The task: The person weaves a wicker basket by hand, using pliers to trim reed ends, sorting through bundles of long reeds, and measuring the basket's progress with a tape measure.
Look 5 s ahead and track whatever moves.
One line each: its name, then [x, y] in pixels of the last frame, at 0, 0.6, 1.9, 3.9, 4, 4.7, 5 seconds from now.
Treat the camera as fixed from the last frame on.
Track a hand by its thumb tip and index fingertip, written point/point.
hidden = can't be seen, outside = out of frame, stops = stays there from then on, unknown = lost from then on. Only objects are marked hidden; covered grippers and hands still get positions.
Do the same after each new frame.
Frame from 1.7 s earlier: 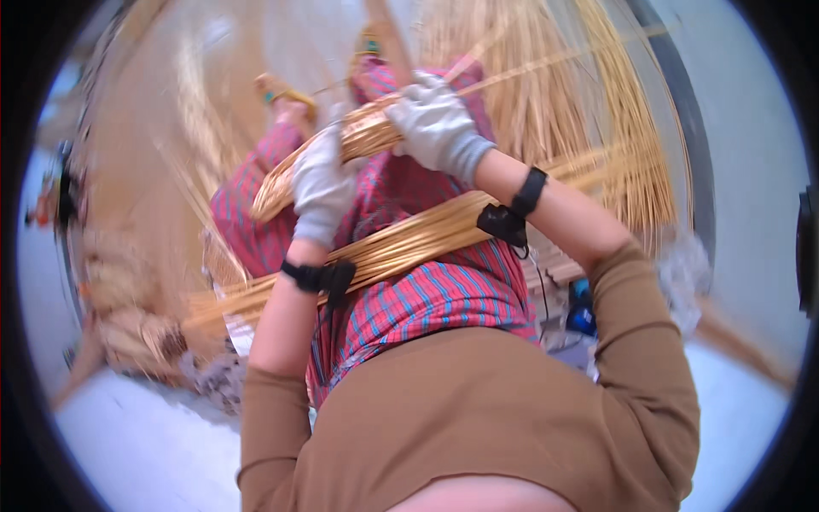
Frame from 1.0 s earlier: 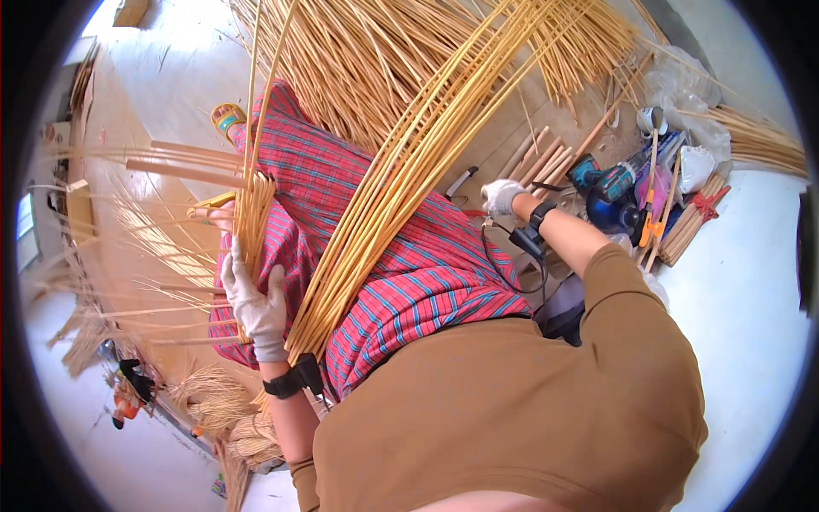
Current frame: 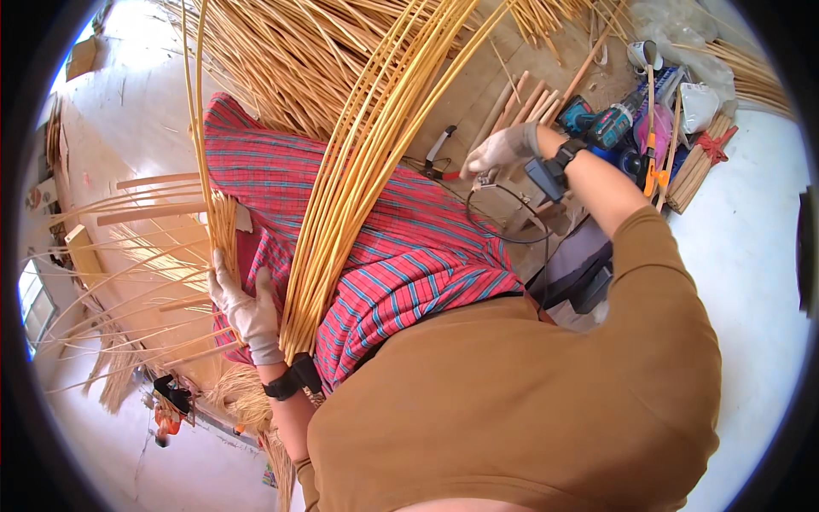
partly woven wicker basket: [223, 241] [219, 284] [219, 284] [221, 262] [220, 260] [222, 270] [220, 270]
left hand: [260, 270]/[214, 251] [534, 359]/[543, 345] [527, 299]/[531, 293] [238, 306]/[215, 301] [237, 306]/[214, 299] [243, 312]/[219, 304] [244, 313]/[223, 307]
right hand: [467, 166]/[468, 185] [595, 318]/[548, 306] [576, 305]/[571, 293] [430, 177]/[422, 171] [430, 174]/[422, 169] [438, 195]/[422, 185] [476, 222]/[471, 220]

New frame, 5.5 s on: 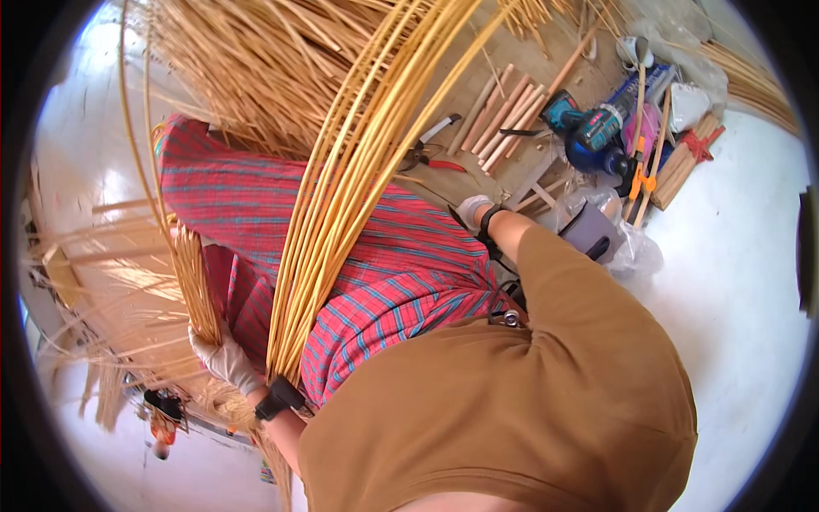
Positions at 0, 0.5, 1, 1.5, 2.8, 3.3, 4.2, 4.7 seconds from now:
partly woven wicker basket: [193, 282] [162, 286] [183, 302] [201, 292] [200, 307] [213, 301] [209, 335] [219, 286]
measuring tape strip: hidden hidden hidden hidden hidden [251, 314] [238, 324] [155, 252]
left hand: [218, 319]/[195, 320] [181, 337]/[164, 349] [207, 352]/[196, 361] [218, 352]/[206, 364] [240, 309]/[219, 308] [256, 298]/[231, 294] [242, 342]/[249, 339] [248, 329]/[235, 322]
right hand: [467, 220]/[462, 214] [484, 159]/[492, 162] [228, 132]/[235, 120] [323, 122]/[320, 121] [245, 146]/[238, 126] [252, 313]/[244, 323] [237, 313]/[215, 302] [177, 216]/[180, 204]

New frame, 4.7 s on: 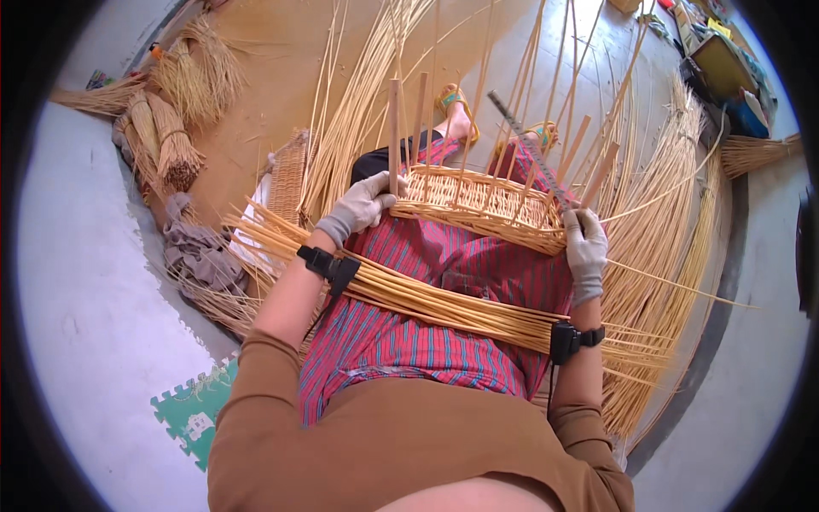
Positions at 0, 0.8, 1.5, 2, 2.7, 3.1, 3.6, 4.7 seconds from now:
measuring tape strip: [531, 151] [487, 117] [518, 101] [511, 102] hidden hidden hidden hidden
left hand: [393, 199]/[405, 186] [389, 114]/[369, 73] [386, 72]/[392, 66] [381, 74]/[385, 67] [523, 207]/[546, 172] [544, 241]/[566, 192] [546, 247]/[571, 200] [487, 160]/[492, 175]
right hand: [567, 214]/[568, 216] [571, 161]/[579, 164] [626, 145]/[626, 136] [621, 145]/[608, 127] [504, 320]/[504, 300] [601, 235]/[613, 213] [608, 240]/[620, 237] [542, 229]/[556, 226]

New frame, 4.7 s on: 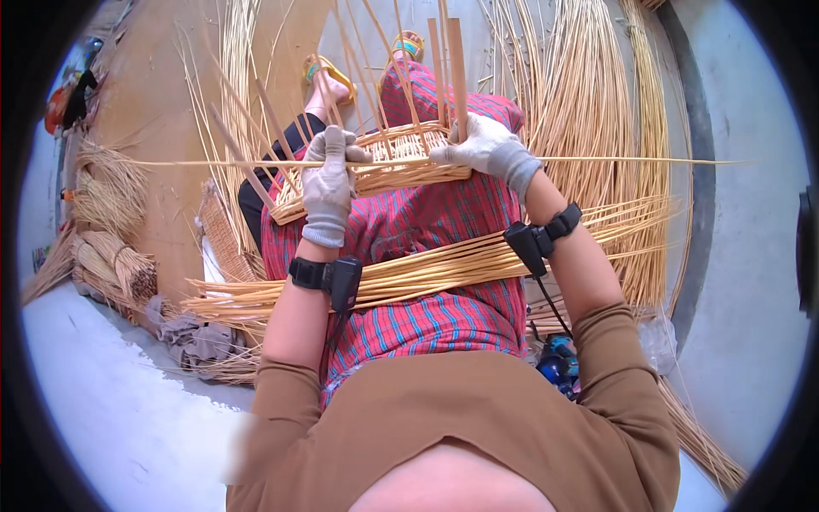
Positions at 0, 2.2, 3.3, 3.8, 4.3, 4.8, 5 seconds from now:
left hand: [333, 129]/[351, 137] [538, 423]/[547, 421] [541, 397]/[553, 395] [545, 395]/[565, 389] [549, 403]/[563, 394] [533, 406]/[547, 408] [534, 405]/[548, 406]
right hand: [435, 157]/[456, 142] [451, 127]/[438, 106] [425, 485]/[408, 476] [424, 489]/[411, 481] [451, 461]/[440, 454] [585, 31]/[572, 27] [445, 6]/[425, 3]

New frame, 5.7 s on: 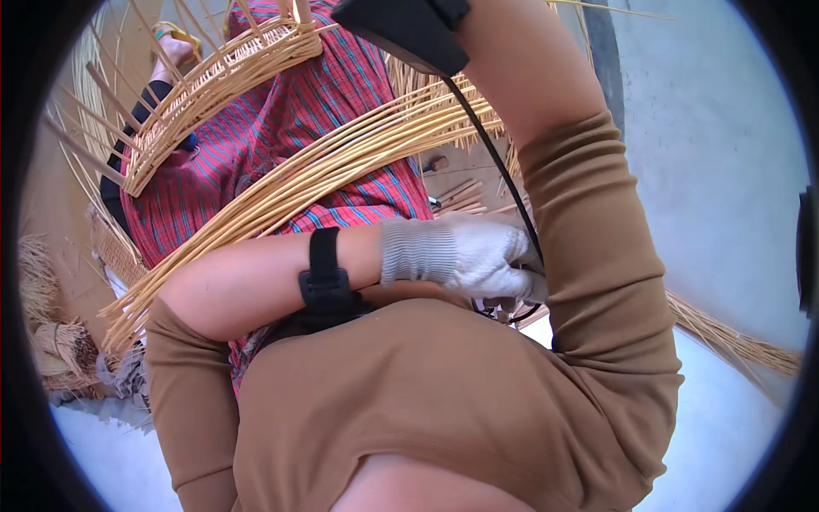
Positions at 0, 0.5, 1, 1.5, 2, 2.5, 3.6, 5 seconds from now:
long weaving reed: hidden hidden [186, 214] [117, 147] [260, 22] outside [284, 13] hidden
left hand: [544, 290]/[537, 287] [397, 231]/[405, 219] [173, 211]/[174, 199] [159, 187]/[157, 172] [163, 156]/[133, 142] [172, 107]/[180, 108] [190, 98]/[195, 109] [257, 59]/[259, 75]

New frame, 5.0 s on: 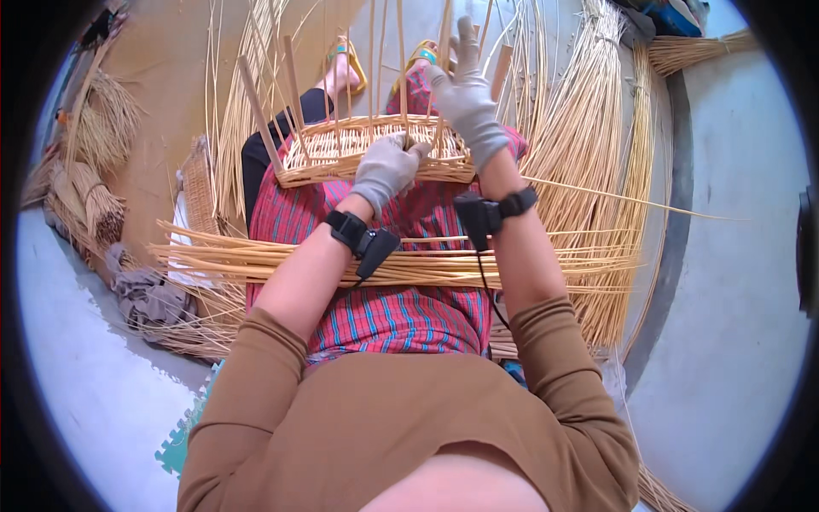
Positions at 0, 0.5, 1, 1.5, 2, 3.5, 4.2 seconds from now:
long weaving reed: hidden [529, 181] [533, 190] [511, 169] stops
long weaving reed: [435, 239] [435, 239] [435, 239] [383, 172] [407, 160] [437, 151] hidden
left hand: [431, 147]/[423, 159] [428, 149]/[418, 147] [445, 140]/[428, 140] [293, 189]/[287, 187] [289, 169]/[291, 153] [346, 146]/[344, 154] [396, 151]/[388, 159]
right hand: [437, 62]/[472, 22] [534, 153]/[546, 143] [485, 182]/[478, 187] [424, 207]/[425, 182] [482, 157]/[481, 159] [459, 155]/[434, 166] [443, 107]/[451, 88]

